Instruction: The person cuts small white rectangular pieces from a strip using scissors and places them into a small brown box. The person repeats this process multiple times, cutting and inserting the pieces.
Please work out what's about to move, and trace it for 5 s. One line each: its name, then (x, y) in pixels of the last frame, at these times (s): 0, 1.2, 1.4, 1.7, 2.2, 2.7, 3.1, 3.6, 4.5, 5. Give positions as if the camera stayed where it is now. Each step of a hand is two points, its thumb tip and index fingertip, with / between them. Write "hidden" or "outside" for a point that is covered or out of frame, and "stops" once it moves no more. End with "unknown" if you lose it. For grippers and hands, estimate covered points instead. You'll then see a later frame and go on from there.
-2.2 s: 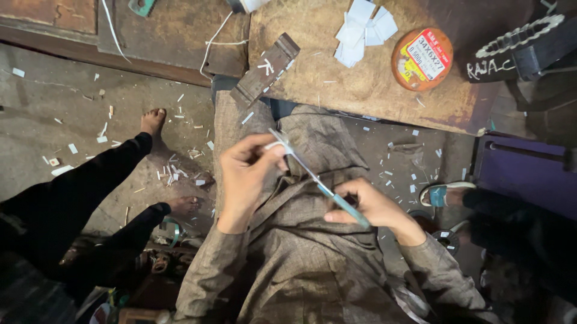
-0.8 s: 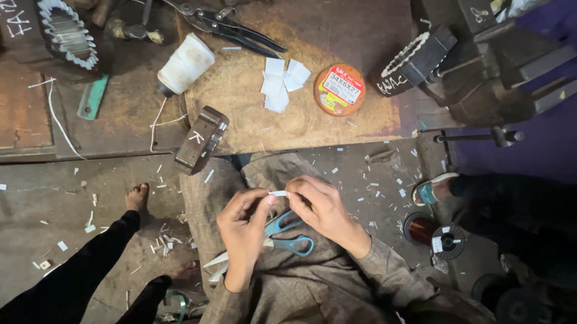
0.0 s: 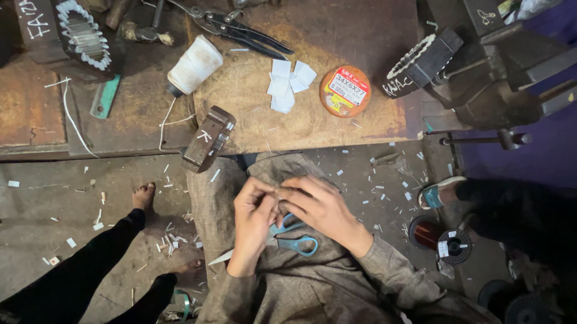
small white paper strip: hidden (255, 153) (242, 150) (241, 143) (240, 142) (240, 142) (239, 141) (241, 143) (245, 146) hidden
brown metal stator core: (208, 140) (218, 129) (218, 131) (221, 130) (227, 129) (226, 129) (226, 129) (225, 131) (225, 130) (238, 135)
left hand: (273, 194)/(272, 193) (194, 114)/(196, 101) (199, 119)/(198, 103) (210, 124)/(202, 107) (226, 123)/(212, 107) (222, 121)/(210, 105) (220, 125)/(208, 108) (222, 127)/(209, 108) (228, 133)/(211, 113) (236, 143)/(227, 120)
right hand: (287, 204)/(283, 191) (261, 159)/(265, 151) (248, 155)/(252, 149) (245, 147)/(252, 141) (255, 154)/(248, 144) (244, 150)/(245, 142) (246, 152)/(251, 142) (252, 151)/(258, 146) (254, 149)/(259, 146) (249, 150)/(257, 106)

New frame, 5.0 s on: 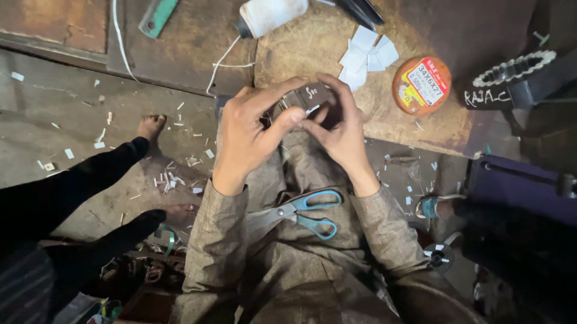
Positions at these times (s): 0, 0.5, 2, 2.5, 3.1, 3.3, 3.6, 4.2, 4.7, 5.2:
brown metal stator core: (298, 103) (298, 102) (296, 100) (293, 104) (298, 103) (298, 101) (300, 96) (291, 100) (294, 101) (273, 100)
left hand: (304, 113)/(298, 84) (301, 105)/(297, 77) (300, 106)/(294, 80) (299, 117)/(297, 85) (308, 110)/(302, 80) (310, 105)/(302, 77) (315, 94)/(306, 71) (302, 108)/(265, 67) (309, 110)/(269, 67) (261, 87)/(264, 66)
right hand: (298, 119)/(324, 74) (295, 121)/(319, 79) (296, 121)/(322, 82) (296, 128)/(309, 75) (297, 129)/(308, 74) (293, 123)/(306, 73) (302, 117)/(326, 68) (302, 119)/(307, 117) (302, 119)/(306, 120) (300, 115)/(303, 112)

